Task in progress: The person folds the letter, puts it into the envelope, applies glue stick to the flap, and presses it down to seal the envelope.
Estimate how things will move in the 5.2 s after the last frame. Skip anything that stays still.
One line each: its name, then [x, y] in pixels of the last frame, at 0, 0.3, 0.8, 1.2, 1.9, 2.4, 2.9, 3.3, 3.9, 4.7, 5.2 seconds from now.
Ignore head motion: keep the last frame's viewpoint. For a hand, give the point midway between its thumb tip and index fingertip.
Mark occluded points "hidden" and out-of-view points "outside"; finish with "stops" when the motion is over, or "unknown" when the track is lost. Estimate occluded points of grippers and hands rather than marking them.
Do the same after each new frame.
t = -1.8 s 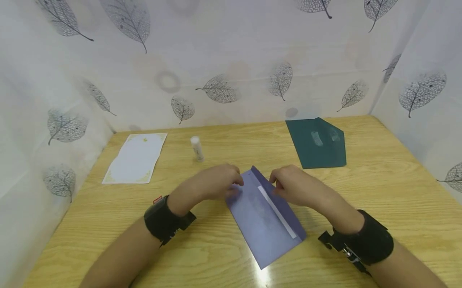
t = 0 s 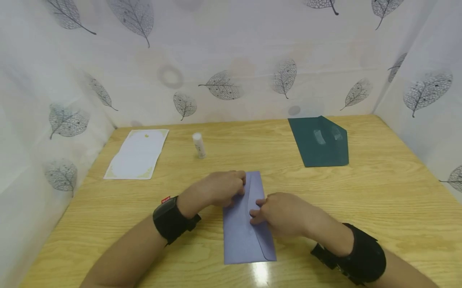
purple envelope: [247, 218] [247, 217] [246, 199] [246, 186] [257, 162] [240, 148] [237, 145] stops
dark green envelope: [319, 142] [319, 142] [319, 142] [319, 142] [319, 142] [321, 142] [302, 163] [296, 179] [295, 191] [294, 199] [292, 206]
white letter with gold corners: [137, 154] [137, 154] [137, 154] [137, 154] [137, 154] [137, 154] [137, 154] [137, 154] [137, 154] [142, 155] [147, 157]
left hand: [236, 201] [238, 201] [238, 187] [242, 186] [247, 201] [235, 182] [232, 177] [237, 164] [165, 113] [146, 142] [149, 148]
right hand: [260, 222] [261, 228] [265, 244] [264, 227] [273, 192] [296, 170] [280, 200] [272, 216] [269, 229] [270, 218] [271, 229]

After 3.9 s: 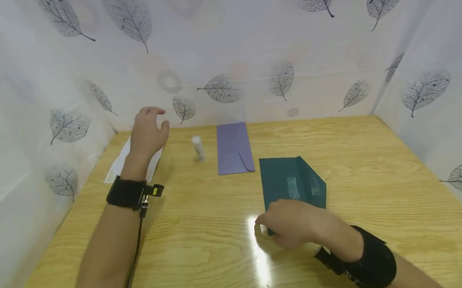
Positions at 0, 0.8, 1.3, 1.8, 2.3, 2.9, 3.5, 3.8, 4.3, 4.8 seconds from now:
dark green envelope: [292, 193] [292, 201] [291, 208] [290, 211] [291, 212] stops
white letter with gold corners: [135, 159] [141, 159] [146, 160] [151, 161] [155, 151] [169, 108] [231, 138] [248, 146] [256, 166] [258, 175]
left hand: [164, 117] [145, 146] [149, 151] [147, 152] [139, 138] [145, 106] [211, 127] [226, 134] [229, 140] [228, 146]
right hand: [268, 231] [269, 220] [270, 231] [271, 237] [272, 239] [261, 213] [274, 153] [279, 150] [288, 148] [295, 152]

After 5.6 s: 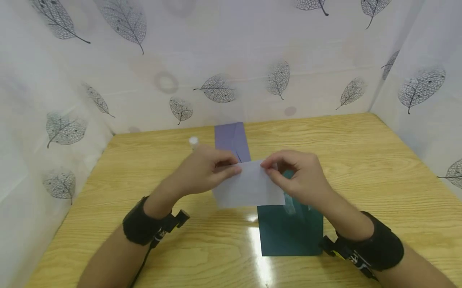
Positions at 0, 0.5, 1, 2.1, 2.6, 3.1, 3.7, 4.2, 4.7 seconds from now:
dark green envelope: [289, 213] [289, 213] [289, 213] [289, 213] [291, 217] [284, 229] [280, 230] [277, 229] [281, 219]
white letter with gold corners: [249, 185] [248, 208] [241, 190] [281, 161] [281, 159] [277, 161] [275, 164] [274, 169] [275, 168]
left hand: [239, 173] [248, 188] [226, 171] [253, 175] [258, 220] [252, 242] [250, 217] [246, 217] [247, 212]
right hand: [265, 168] [257, 188] [267, 180] [291, 146] [292, 145] [288, 147] [285, 151] [282, 154] [286, 155]

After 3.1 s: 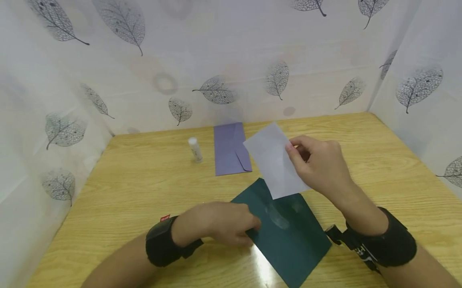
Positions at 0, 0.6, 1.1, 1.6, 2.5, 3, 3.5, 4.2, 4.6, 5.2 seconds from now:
dark green envelope: [283, 229] [280, 230] [276, 228] [280, 219] [283, 208] [283, 203] [283, 200] [281, 198] stops
white letter with gold corners: [276, 161] [276, 163] [273, 169] [275, 168] [286, 180] [286, 178] [280, 177] [273, 176] [265, 180] [267, 180]
left hand: [252, 242] [249, 217] [245, 217] [246, 212] [250, 198] [250, 195] [252, 192] stops
right hand: [287, 147] [284, 151] [281, 154] [285, 155] [286, 161] [282, 164] [278, 172] [280, 178] [275, 183] [278, 187]

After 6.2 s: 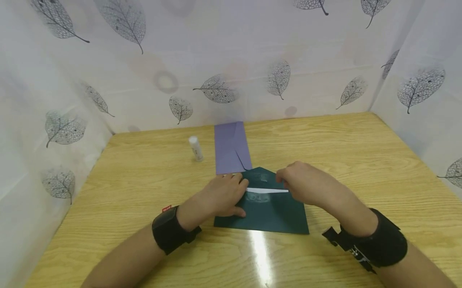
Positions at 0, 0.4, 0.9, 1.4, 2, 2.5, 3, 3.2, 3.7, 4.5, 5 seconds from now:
white glue stick: [196, 148] [196, 148] [198, 150] [201, 151] [246, 161] [259, 167] [259, 164] [260, 163] [260, 169] [286, 149] [283, 151]
translucent glue stick cap: [193, 140] [193, 140] [195, 142] [196, 144] [230, 154] [240, 161] [242, 163] [244, 162] [244, 169] [208, 145] [214, 145]
left hand: [245, 201] [238, 170] [207, 140] [199, 145] [238, 158] [247, 165] [249, 167] [250, 165] [248, 173] [209, 149] [208, 148]
right hand: [282, 186] [272, 176] [257, 177] [258, 184] [258, 170] [258, 166] [261, 167] [263, 168] [264, 173] [290, 153] [285, 156]

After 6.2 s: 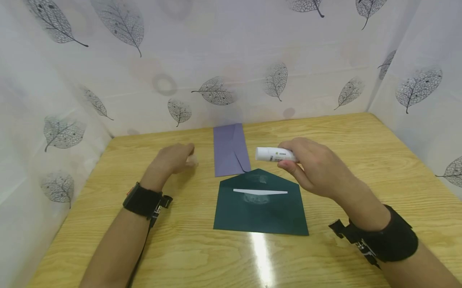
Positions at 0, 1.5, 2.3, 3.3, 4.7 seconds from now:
white glue stick: [277, 155] [271, 168] [271, 161] [270, 166] [282, 145]
left hand: [191, 161] [262, 186] [264, 181] [252, 178] [239, 179]
right hand: [280, 158] [266, 166] [267, 163] [264, 167] [278, 141]

